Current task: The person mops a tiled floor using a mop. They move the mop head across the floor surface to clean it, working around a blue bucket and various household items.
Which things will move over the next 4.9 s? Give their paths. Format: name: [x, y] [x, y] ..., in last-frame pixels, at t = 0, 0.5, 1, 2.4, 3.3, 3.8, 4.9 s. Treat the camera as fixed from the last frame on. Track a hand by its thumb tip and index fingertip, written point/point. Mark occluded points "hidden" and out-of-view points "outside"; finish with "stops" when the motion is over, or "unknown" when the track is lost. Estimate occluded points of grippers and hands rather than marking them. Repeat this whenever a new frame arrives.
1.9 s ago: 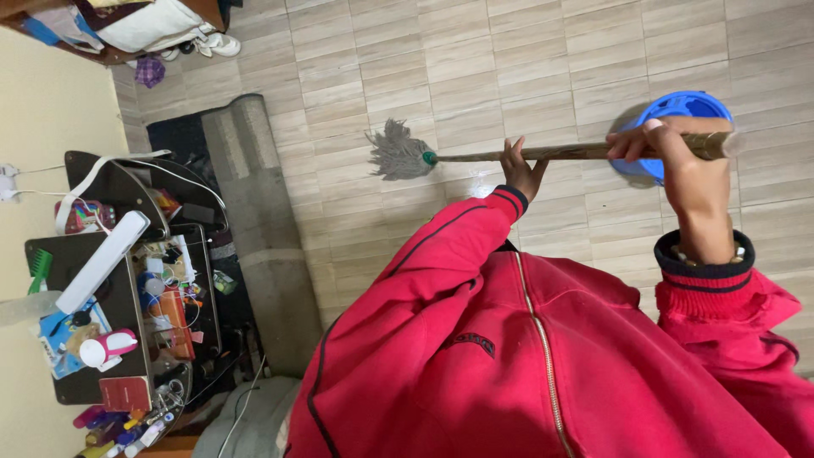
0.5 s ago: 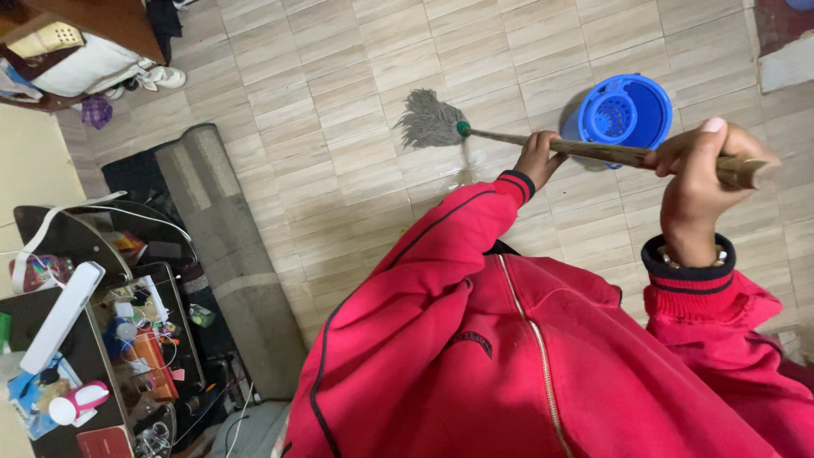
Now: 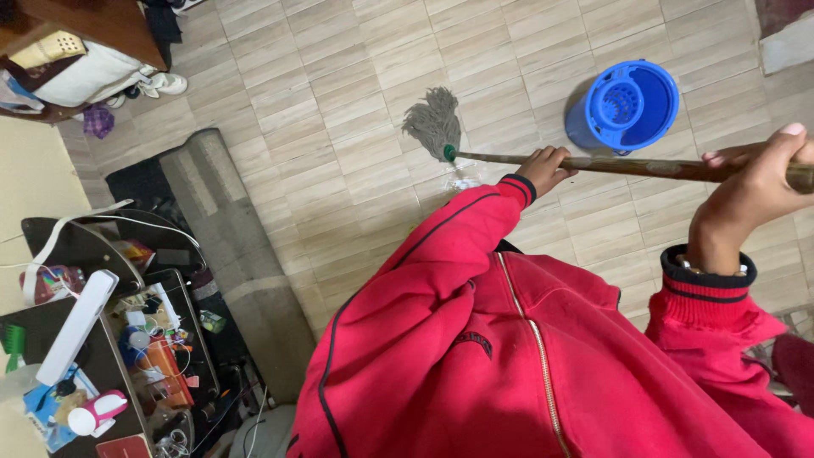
grey string mop with wooden handle: [572, 163] [531, 184] [479, 188] [481, 185] [580, 155] [629, 149] [594, 200]
left hand: [574, 173]/[568, 159] [527, 191]/[526, 177] [480, 192]/[477, 179] [490, 201]/[458, 166] [576, 151]/[542, 126] [615, 151]/[598, 128] [570, 204]/[576, 190]
right hand: [787, 140]/[752, 169] [717, 175]/[695, 190] [610, 178]/[596, 192] [582, 136]/[589, 168] [710, 156]/[715, 197] [772, 153]/[758, 196] [804, 196]/[787, 213]

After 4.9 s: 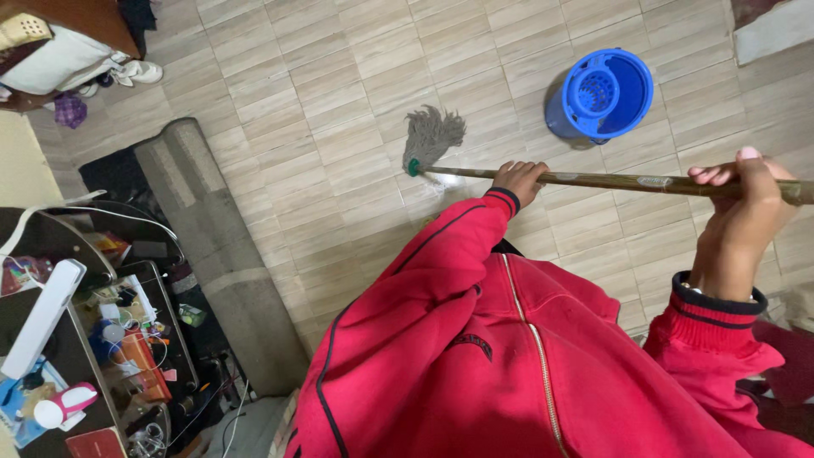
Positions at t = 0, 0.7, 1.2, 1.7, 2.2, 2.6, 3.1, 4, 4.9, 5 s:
grey string mop with wooden handle: [557, 178] [490, 183] [467, 189] [490, 178] [542, 154] [588, 127] [644, 107] [631, 168] [530, 195] [519, 197]
left hand: [539, 186]/[544, 172] [477, 189]/[480, 177] [460, 196]/[456, 182] [495, 214]/[470, 172] [554, 189]/[511, 150] [591, 162]/[543, 124] [634, 146]/[597, 100] [612, 175]/[609, 163] [519, 198]/[513, 186] [510, 200]/[503, 188]
right hand: [747, 162]/[731, 180] [620, 173]/[605, 189] [581, 167]/[574, 187] [618, 127]/[625, 157] [698, 114]/[710, 151] [758, 104]/[773, 146] outside outside [691, 198]/[675, 211] [670, 199]/[656, 212]

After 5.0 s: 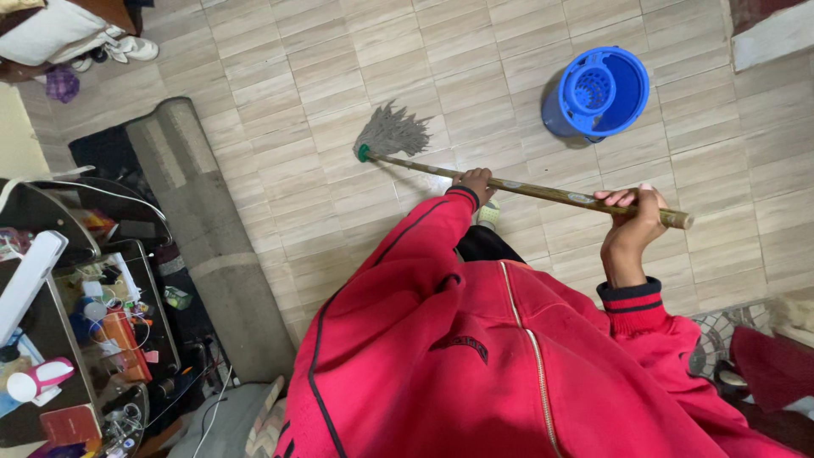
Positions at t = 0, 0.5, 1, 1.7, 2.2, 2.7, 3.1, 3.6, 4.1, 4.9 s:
grey string mop with wooden handle: [504, 184] [476, 187] [485, 186] [559, 161] [600, 130] [640, 105] [665, 100] [680, 119] [661, 150] [569, 170]
left hand: [496, 190]/[490, 178] [469, 197]/[462, 180] [482, 203]/[470, 177] [569, 174]/[519, 152] [599, 128]/[543, 119] [625, 100]/[571, 91] [644, 108]/[603, 84] [645, 131]/[635, 119] [627, 162]/[621, 157] [556, 179]/[544, 168]
right hand: [648, 186]/[634, 200] [600, 170]/[591, 192] [620, 145]/[616, 174] [754, 115]/[745, 132] [789, 103]/[790, 136] [808, 93]/outside outside outside outside [734, 155]/[707, 169]

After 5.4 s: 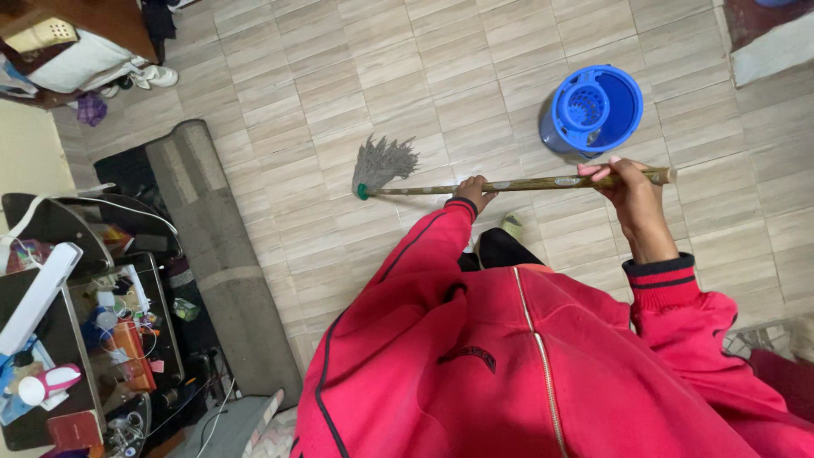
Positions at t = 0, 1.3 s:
grey string mop with wooden handle: [499, 186] [585, 153]
left hand: [501, 193]/[487, 181] [566, 158]/[543, 147]
right hand: [615, 159]/[601, 177] [720, 87]/[734, 130]

